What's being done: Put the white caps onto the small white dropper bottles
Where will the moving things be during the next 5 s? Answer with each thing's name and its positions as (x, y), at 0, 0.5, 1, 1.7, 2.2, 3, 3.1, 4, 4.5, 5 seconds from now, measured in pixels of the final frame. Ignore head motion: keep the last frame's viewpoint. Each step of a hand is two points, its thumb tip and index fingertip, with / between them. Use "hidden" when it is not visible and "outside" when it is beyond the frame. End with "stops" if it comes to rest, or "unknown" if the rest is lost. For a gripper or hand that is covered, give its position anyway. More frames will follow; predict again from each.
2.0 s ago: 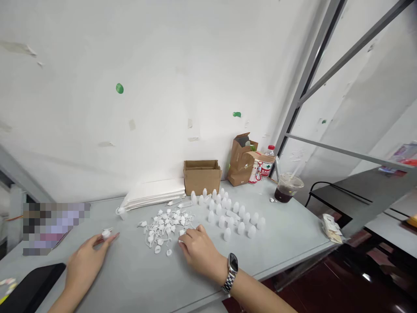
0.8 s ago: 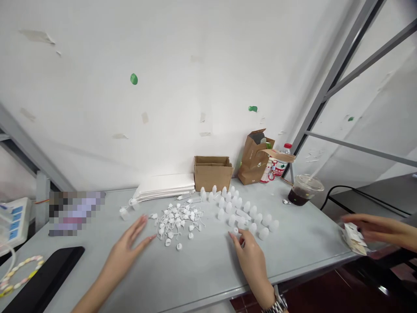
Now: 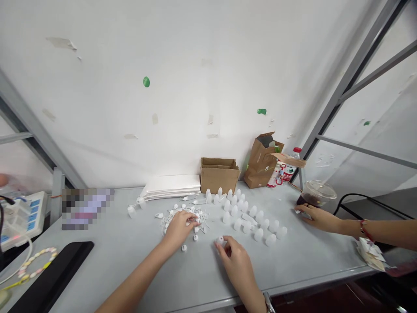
small white dropper bottle: (222, 241) (209, 224) (193, 212) (186, 219) (185, 217) (188, 218) (189, 217) (192, 217) stops
white cap with tether: (194, 220) (189, 211) (180, 208) (183, 211) (182, 210) (186, 211) stops
left hand: (198, 222)/(198, 221) (192, 211)/(192, 211) (181, 205)/(182, 205) (184, 209)/(187, 207) (183, 208)/(187, 205) (185, 209)/(188, 208) (184, 209)/(188, 208) (187, 208)/(192, 207) stops
right hand: (218, 242)/(220, 243) (209, 227)/(209, 226) (191, 213)/(189, 216) (184, 224)/(185, 226) (182, 222)/(188, 225) (185, 222)/(190, 223) (186, 222)/(190, 222) (190, 220)/(195, 223) (194, 216)/(193, 222) (194, 217)/(193, 220)

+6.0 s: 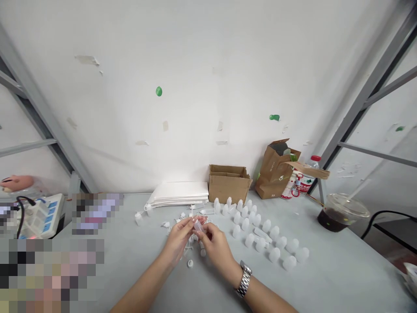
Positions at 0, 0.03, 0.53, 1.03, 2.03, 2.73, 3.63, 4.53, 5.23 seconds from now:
left hand: (196, 218)/(202, 217) (196, 218)/(203, 217) (196, 220)/(205, 219) (196, 218)/(202, 221) (195, 219)/(202, 221) (192, 216)/(200, 217) (193, 217)/(201, 217) (193, 219)/(200, 218) (194, 220)/(203, 228)

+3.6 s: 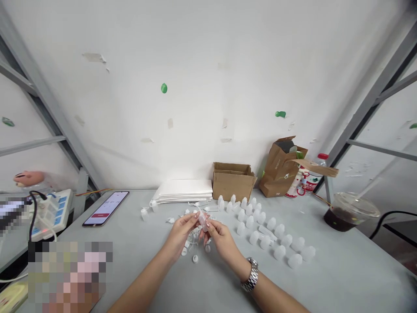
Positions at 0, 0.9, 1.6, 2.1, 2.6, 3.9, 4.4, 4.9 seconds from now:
white cap with tether: (199, 214) (198, 217) (200, 218) (201, 212) (200, 213) (191, 218) stops
left hand: (199, 213)/(207, 213) (199, 215)/(205, 214) (200, 216)/(208, 224) (200, 215)/(205, 211) (197, 216)/(198, 212) (190, 211)/(191, 212) (191, 211)/(192, 214) (189, 215)/(189, 205)
right hand: (206, 221)/(201, 233) (203, 224)/(197, 232) (205, 226)/(201, 234) (209, 220)/(204, 231) (210, 218)/(206, 227) (201, 230)/(201, 229) (200, 230)/(201, 230) (210, 220)/(204, 231)

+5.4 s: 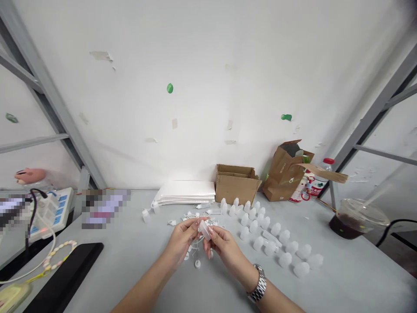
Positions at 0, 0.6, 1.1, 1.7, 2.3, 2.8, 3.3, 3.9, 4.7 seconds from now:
left hand: (200, 219)/(208, 219) (196, 214)/(206, 219) (199, 218)/(205, 217) (198, 216)/(209, 217) (201, 221)/(209, 217) (201, 219)/(210, 220) (202, 222)/(209, 219) (201, 220)/(211, 218) (189, 215)/(189, 201)
right hand: (209, 229)/(203, 241) (211, 226)/(201, 241) (203, 232)/(198, 236) (207, 229)/(202, 239) (207, 230)/(201, 241) (208, 233)/(204, 247) (209, 233)/(203, 246) (210, 230)/(203, 243) (201, 236)/(200, 243)

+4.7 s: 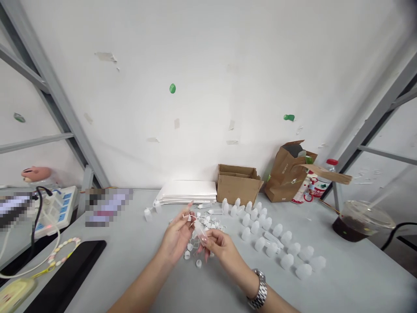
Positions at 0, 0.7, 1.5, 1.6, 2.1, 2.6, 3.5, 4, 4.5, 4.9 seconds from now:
small white dropper bottle: (200, 231) (204, 233) (208, 228) (207, 228) (207, 228) (206, 228) (207, 228) (212, 224) stops
white cap with tether: (196, 222) (200, 225) (201, 223) (201, 223) (201, 223) (200, 222) (200, 223) (206, 217) (204, 221) (203, 220)
left hand: (191, 214)/(191, 201) (199, 220)/(200, 217) (200, 219)/(203, 216) (200, 220)/(201, 215) (198, 218)/(200, 216) (198, 217)/(202, 215) (200, 219)/(204, 219) (195, 212)/(208, 213) (202, 224)/(206, 230) (193, 213)/(194, 213)
right hand: (202, 235)/(201, 242) (201, 238)/(205, 239) (207, 230)/(208, 228) (209, 230)/(210, 233) (206, 230)/(209, 232) (206, 229)/(207, 235) (205, 233)/(207, 230) (212, 227)/(212, 225) (214, 230)/(212, 225) (214, 230)/(212, 225)

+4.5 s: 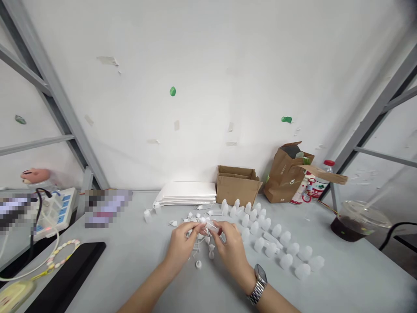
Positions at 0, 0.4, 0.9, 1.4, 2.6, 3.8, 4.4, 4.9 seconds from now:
small white dropper bottle: (212, 227) (210, 225) (208, 226) (207, 226) (205, 227) (162, 205) (138, 213) (139, 216)
white cap with tether: (204, 222) (202, 221) (202, 222) (201, 223) (199, 224) (153, 202) (136, 210) (138, 212)
left hand: (202, 225)/(206, 231) (193, 214)/(194, 214) (193, 213)/(197, 207) (194, 213)/(197, 209) (196, 216)/(197, 206) (158, 202)/(159, 197) (140, 212)/(141, 206) (141, 220)/(139, 208)
right hand: (214, 231)/(212, 225) (213, 231)/(211, 226) (213, 235)/(211, 227) (213, 234)/(210, 229) (212, 234)/(210, 231) (205, 237)/(204, 225) (208, 241)/(203, 245) (238, 247)/(233, 254)

